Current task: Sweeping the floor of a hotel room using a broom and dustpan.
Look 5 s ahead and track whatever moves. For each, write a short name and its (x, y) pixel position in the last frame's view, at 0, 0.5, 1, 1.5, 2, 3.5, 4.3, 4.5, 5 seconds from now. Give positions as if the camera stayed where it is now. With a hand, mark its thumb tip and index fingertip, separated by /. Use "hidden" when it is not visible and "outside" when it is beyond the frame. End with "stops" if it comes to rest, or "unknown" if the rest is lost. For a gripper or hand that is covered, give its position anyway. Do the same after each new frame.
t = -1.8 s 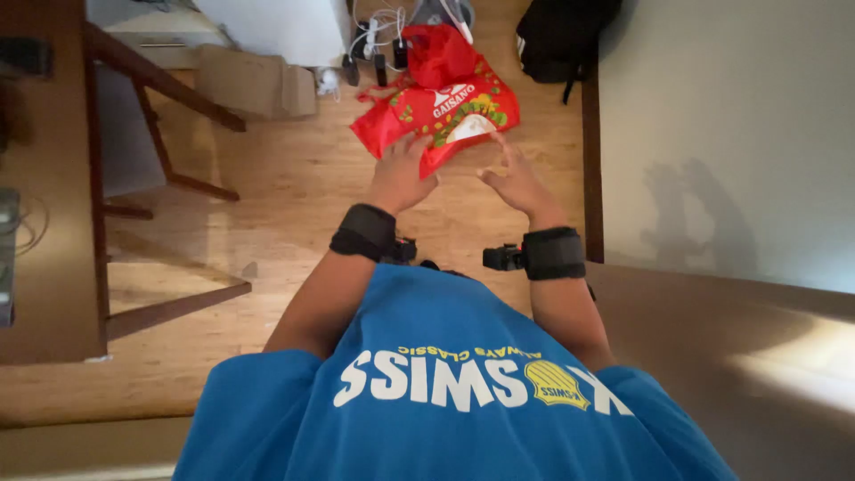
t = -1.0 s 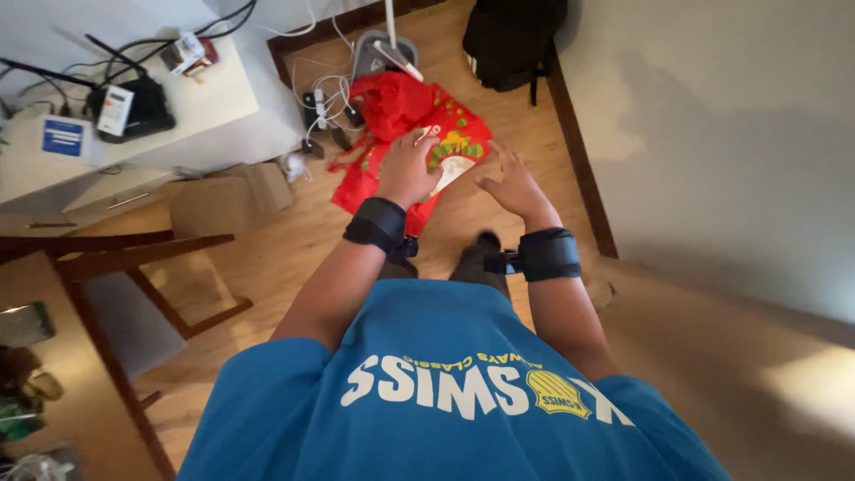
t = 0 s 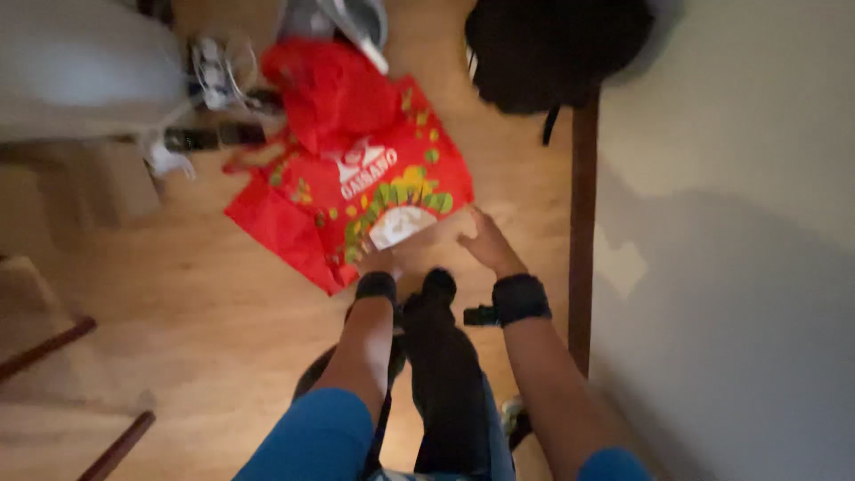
red printed Gaisano shopping bag: (354, 187) (369, 195) (452, 202) (743, 210) outside outside outside stops
gray long-handled dustpan: (325, 21) (325, 21) (325, 21) (325, 21) (325, 21) (325, 21) (325, 21) (325, 21) (372, 30)
left hand: (399, 257)/(382, 238) (377, 252)/(378, 245) (393, 268)/(408, 242) (509, 302)/(564, 262) (598, 172)/(728, 134) (553, 36)/(549, 20) (473, 42)/(472, 31) outside outside
right hand: (456, 236)/(466, 202) (441, 264)/(446, 227) (470, 270)/(521, 233) (514, 246)/(555, 202) outside (687, 17)/(711, 6) (560, 10)/(546, 29) outside outside

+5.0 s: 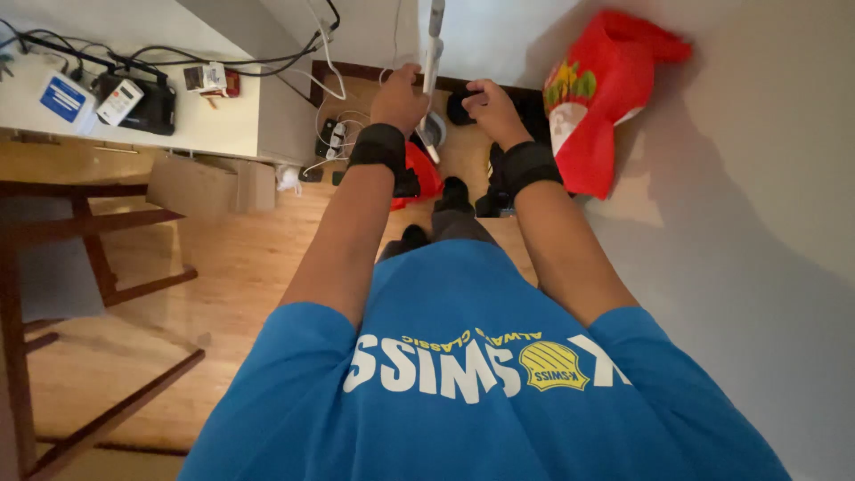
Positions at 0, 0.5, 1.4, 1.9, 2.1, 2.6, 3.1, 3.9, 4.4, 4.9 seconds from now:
white long-handled broom: (433, 60) (429, 54) (461, 121) (491, 172) (505, 186) (502, 220) (469, 223) (409, 276) (432, 348) (444, 419)
gray long-handled dustpan: (427, 128) (427, 121) (433, 166) (463, 183) (468, 189) (466, 205) (451, 213) (409, 241) (423, 278) (436, 312)
left hand: (426, 96)/(416, 67) (439, 59)/(423, 51) (458, 135)/(464, 126) (486, 177)/(497, 173) (497, 191)/(500, 190) (494, 228)/(495, 227) (468, 229)/(467, 233) (409, 273)/(412, 261) (421, 303)/(425, 302) (443, 343)/(444, 348)
right hand: (465, 103)/(468, 87) (443, 69)/(438, 43) (462, 138)/(465, 125) (481, 179)/(497, 166) (485, 193)/(502, 175) (485, 217)/(498, 197) (459, 226)/(470, 211) (402, 267)/(410, 274) (431, 335)/(431, 338) (442, 413)/(443, 412)

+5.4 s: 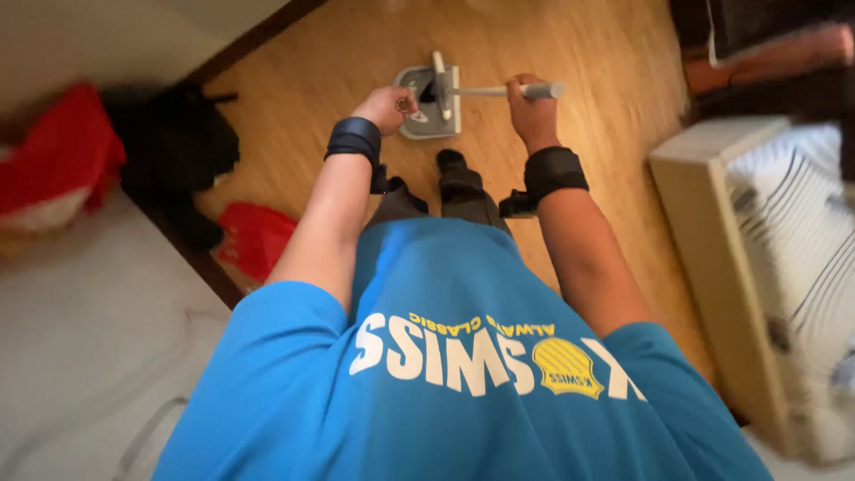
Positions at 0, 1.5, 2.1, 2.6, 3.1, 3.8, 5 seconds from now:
white long-handled broom: (484, 92) (562, 115) (586, 161) (539, 135) (607, 147) (658, 156) (658, 105)
gray long-handled dustpan: (427, 103) (489, 90) (472, 99) (473, 98) (515, 101) (593, 92) (629, 33)
left hand: (404, 111)/(413, 111) (461, 93)/(451, 86) (435, 89)/(433, 86) (438, 85)/(428, 76) (480, 75)/(480, 75) (580, 70)/(577, 68) (624, 6)/(618, 2)
right hand: (511, 81)/(509, 87) (581, 122)/(575, 126) (598, 169)/(591, 179) (551, 148)/(545, 152) (631, 171)/(622, 174) (661, 173)/(653, 175) (672, 126)/(659, 131)

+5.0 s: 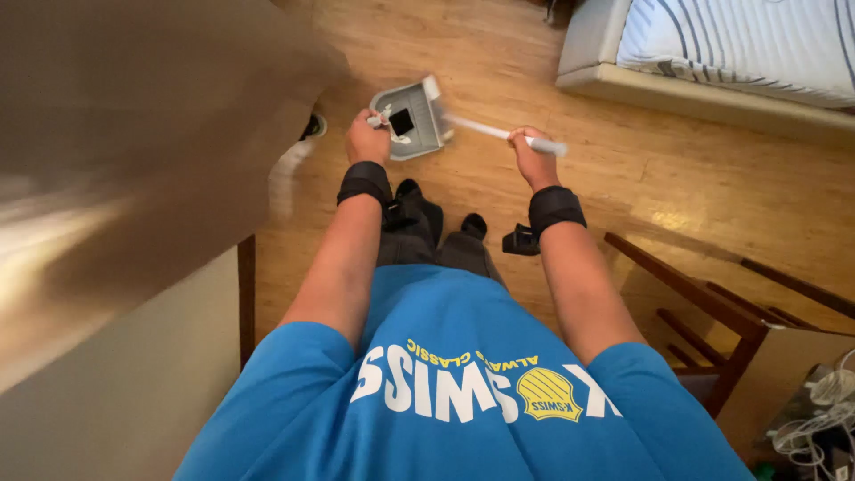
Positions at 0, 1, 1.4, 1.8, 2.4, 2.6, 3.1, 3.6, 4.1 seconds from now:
white long-handled broom: (488, 130) (525, 53) (528, 36) (545, 18) (569, 44) (563, 55) (485, 77) (504, 15) (449, 20)
gray long-handled dustpan: (407, 122) (413, 39) (415, 32) (434, 18) (425, 35) (408, 57) (384, 75) (361, 61) (357, 55)
left hand: (383, 117)/(377, 117) (390, 45)/(384, 49) (384, 30)/(380, 36) (411, 21)/(404, 25) (399, 40)/(393, 39) (379, 50)/(376, 48) (356, 67)/(348, 64) (331, 78)/(324, 78) (331, 73)/(325, 75)
right hand: (514, 134)/(511, 142) (547, 64)/(547, 69) (579, 28)/(570, 37) (568, 26)/(568, 30) (616, 53)/(605, 59) (586, 61)/(583, 64) (527, 73)/(519, 81) (521, 25)/(523, 26) (474, 1)/(475, 12)

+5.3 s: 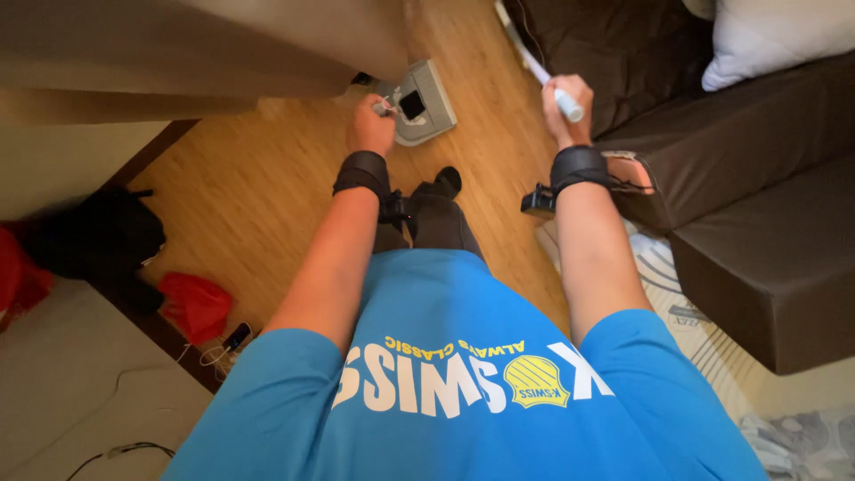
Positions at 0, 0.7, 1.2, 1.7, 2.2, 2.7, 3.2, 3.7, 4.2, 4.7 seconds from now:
white long-handled broom: (537, 71) (555, 135) (473, 158) (494, 244) (475, 260) (487, 286) (526, 353) (504, 328) (480, 321) (507, 351)
gray long-handled dustpan: (419, 104) (417, 100) (405, 107) (420, 136) (435, 168) (445, 190) (487, 264) (485, 258) (470, 250) (475, 248)
left hand: (393, 110)/(385, 105) (380, 106)/(380, 99) (375, 96)/(377, 90) (396, 126)/(396, 116) (417, 154)/(421, 145) (427, 173)/(433, 169) (474, 255)/(479, 248) (473, 238)/(474, 235) (460, 227)/(460, 221) (470, 222)/(469, 215)
right hand: (549, 81)/(547, 85) (595, 151)/(586, 154) (500, 177)/(494, 179) (513, 280)/(508, 276) (485, 288)/(478, 286) (508, 324)/(502, 320) (534, 377)/(528, 373) (518, 360)/(518, 360) (482, 346)/(480, 344) (522, 388)/(518, 385)

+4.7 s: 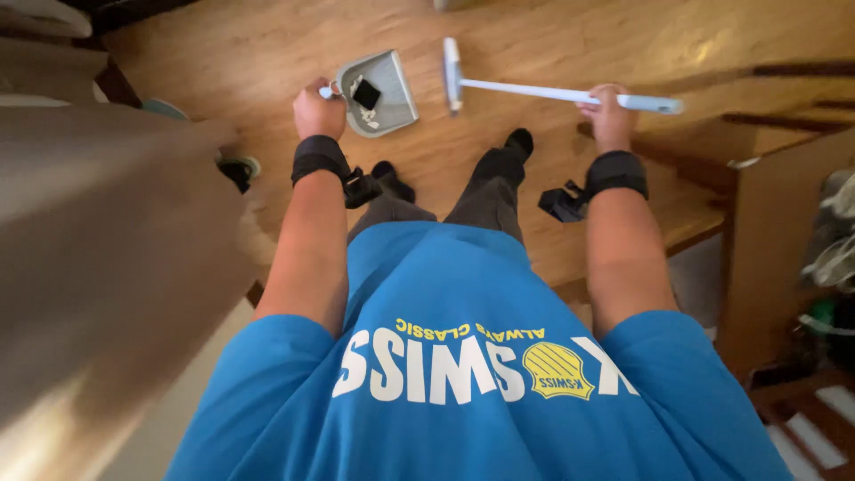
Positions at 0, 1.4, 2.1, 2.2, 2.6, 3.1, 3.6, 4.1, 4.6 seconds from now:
white long-handled broom: (545, 92) (701, 35) (619, 58) (636, 55) (737, 10) (714, 6) (611, 41) (602, 71) (519, 132)
gray long-handled dustpan: (377, 94) (521, 60) (504, 58) (504, 56) (527, 48) (553, 38) (522, 75) (436, 157) (425, 177)
left hand: (336, 88)/(331, 88) (495, 62)/(487, 52) (489, 66)/(485, 57) (492, 69)/(488, 59) (519, 52)/(513, 44) (543, 56)/(541, 47) (503, 87)/(496, 79) (416, 167)/(409, 161) (409, 194)/(405, 192)
right hand: (604, 86)/(599, 91) (782, 30)/(774, 35) (680, 50)/(677, 54) (712, 42)/(704, 49) outside/(784, 0) (718, 8)/(717, 12) (658, 21)/(648, 30) (629, 69)/(626, 74) (551, 108)/(548, 117)

